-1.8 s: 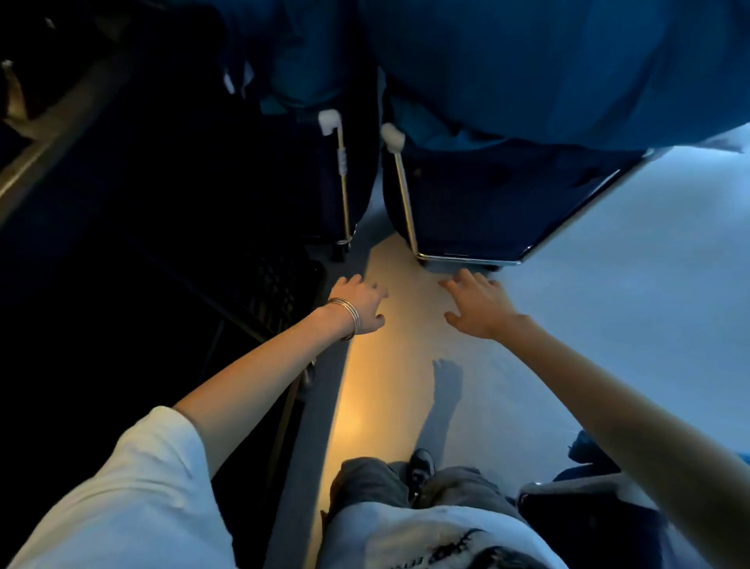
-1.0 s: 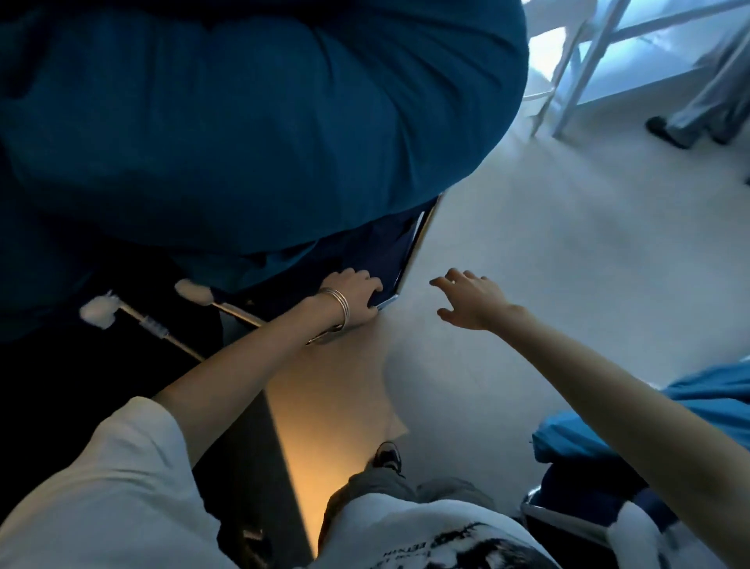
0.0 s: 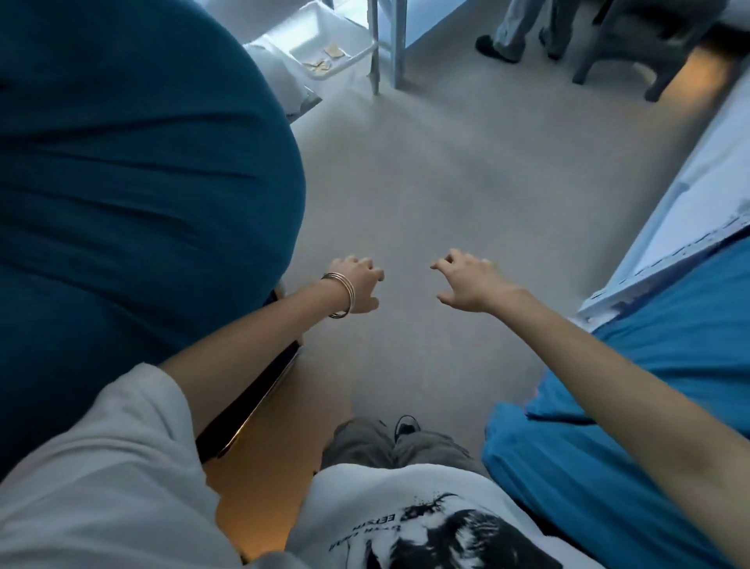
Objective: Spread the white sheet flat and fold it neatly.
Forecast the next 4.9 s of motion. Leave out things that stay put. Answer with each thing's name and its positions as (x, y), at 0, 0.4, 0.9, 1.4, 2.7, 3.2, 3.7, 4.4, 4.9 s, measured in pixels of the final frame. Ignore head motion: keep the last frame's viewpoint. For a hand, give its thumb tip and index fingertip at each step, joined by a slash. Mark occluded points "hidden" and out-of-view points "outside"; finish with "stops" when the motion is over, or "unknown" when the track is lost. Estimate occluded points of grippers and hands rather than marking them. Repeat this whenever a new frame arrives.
left hand: (378, 296)/(382, 271) (410, 227)/(419, 208) (434, 153)/(442, 141) (420, 92)/(422, 80) outside outside outside outside outside
right hand: (435, 292)/(433, 261) (462, 233)/(464, 209) (473, 162)/(476, 142) (467, 94)/(460, 78) outside outside outside outside outside

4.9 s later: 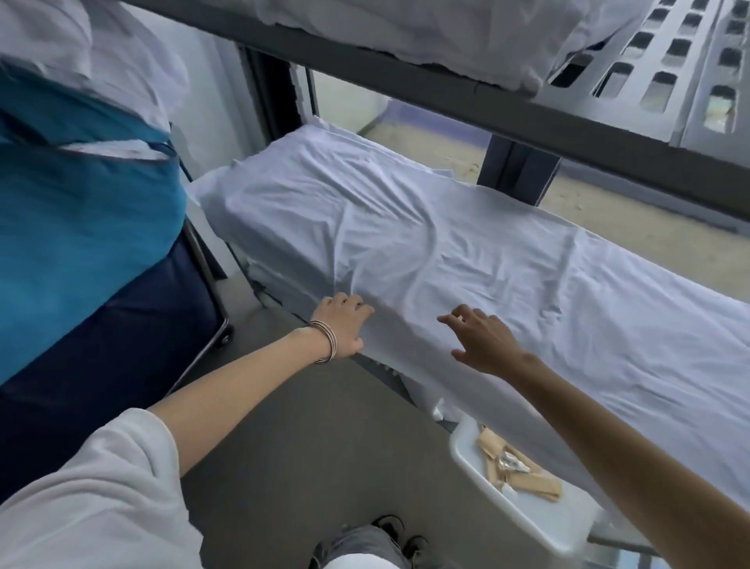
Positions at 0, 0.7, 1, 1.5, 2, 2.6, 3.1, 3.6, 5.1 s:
white sheet: (469, 282) (469, 282) (469, 282) (469, 282) (469, 282) (469, 282) (317, 210) (304, 208) (342, 213)
left hand: (362, 334)/(372, 301) (258, 286)/(263, 259) (242, 265)/(247, 239) (240, 223)/(237, 211) (246, 196)/(228, 186) (256, 209)/(259, 201) (217, 178)/(192, 174) (215, 179)/(218, 179) (277, 208)/(286, 202)
right hand: (451, 345)/(438, 308) (322, 273)/(306, 247) (284, 242)/(267, 220) (274, 198)/(257, 186) (277, 197)/(269, 183) (271, 189)/(246, 171) (269, 171)/(248, 155) (253, 180)/(227, 160) (341, 170)/(346, 175)

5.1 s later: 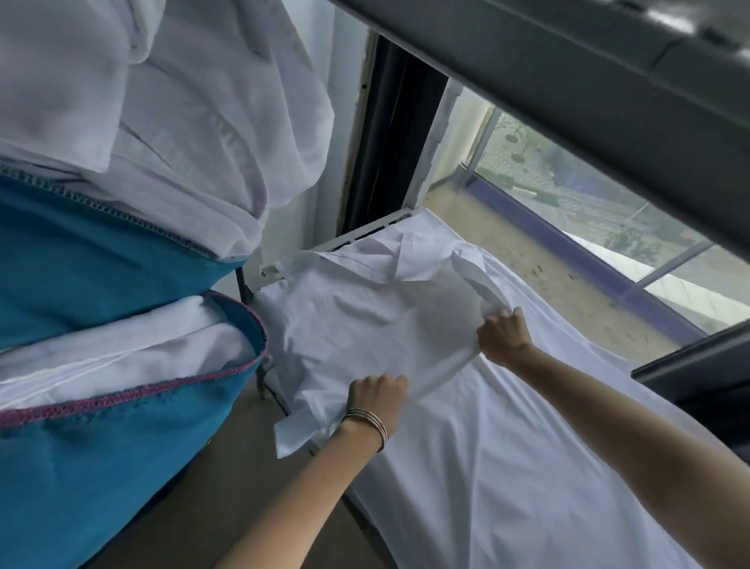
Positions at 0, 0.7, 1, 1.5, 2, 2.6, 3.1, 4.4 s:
white sheet: (492, 434) (515, 466) (521, 472) (505, 453) (487, 449) (495, 438) (505, 451) (500, 457)
left hand: (382, 390)/(397, 377) (451, 540)/(462, 492) (441, 529)/(455, 492) (356, 438)/(374, 391) (312, 304)/(305, 283) (365, 381)/(375, 375) (413, 522)/(429, 501) (479, 423)/(494, 400)
right hand: (487, 333)/(486, 337) (558, 435)/(567, 416) (565, 384)/(575, 390) (609, 378)/(596, 369) (504, 351)/(511, 363) (570, 341)/(571, 345) (610, 414)/(609, 398) (472, 340)/(462, 342)

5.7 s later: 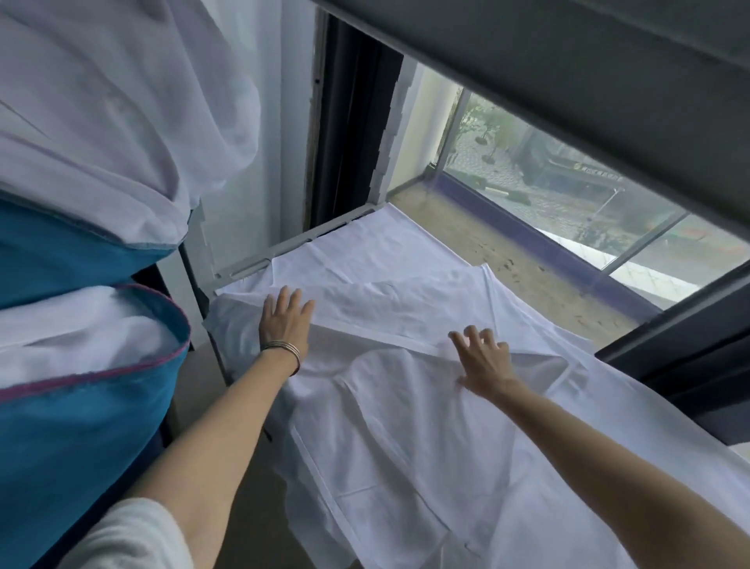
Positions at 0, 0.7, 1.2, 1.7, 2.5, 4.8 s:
white sheet: (469, 434) (501, 421) (502, 455) (519, 470) (514, 467) outside
left hand: (299, 325)/(308, 295) (376, 449)/(376, 453) outside/(425, 534) (440, 507)/(443, 485) (415, 534)/(420, 504) outside
right hand: (465, 380)/(459, 340) (627, 332)/(615, 331) (612, 374)/(609, 368) (559, 441)/(507, 378) (570, 372)/(563, 366) outside

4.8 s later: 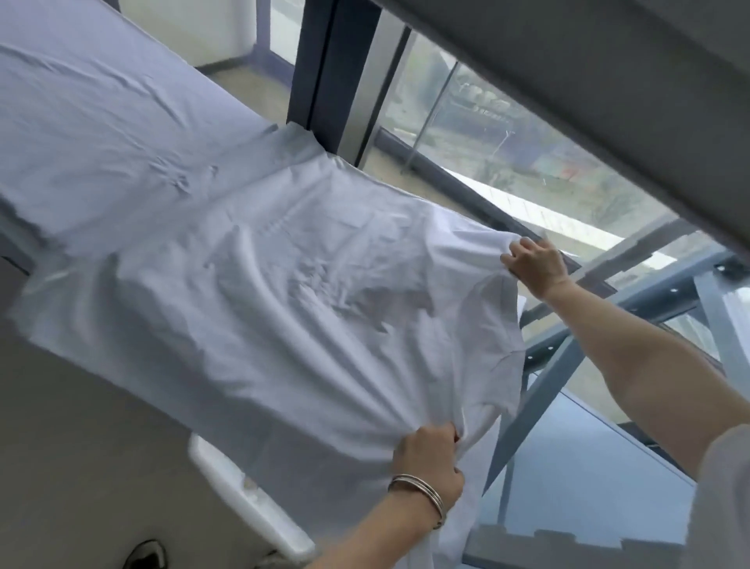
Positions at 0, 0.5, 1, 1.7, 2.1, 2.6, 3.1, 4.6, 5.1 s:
white sheet: (305, 317) (320, 316) (334, 315) (259, 247) (272, 285) (369, 342) (401, 397) (365, 391) (362, 382)

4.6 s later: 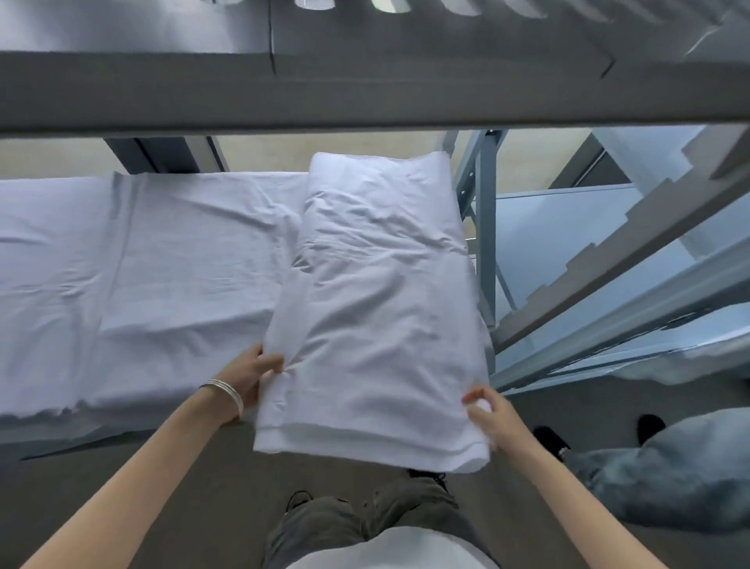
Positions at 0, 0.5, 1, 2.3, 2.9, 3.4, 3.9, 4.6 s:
white sheet: (377, 311) (370, 307) (369, 312) (374, 297) (375, 321) (393, 310) (401, 304) (334, 285)
left hand: (286, 369)/(292, 357) (290, 427)/(271, 411) (311, 317)/(296, 274) (318, 397)/(287, 358) (388, 521)/(376, 431) (341, 375)/(327, 324) (319, 357)/(335, 327) (165, 247)/(169, 250)
right hand: (472, 412)/(463, 402) (350, 399)/(335, 359) (379, 312)/(371, 281) (434, 366)/(465, 340) (425, 387)/(420, 389) (414, 320)/(406, 331) (444, 304)/(425, 297) (356, 294)/(365, 285)

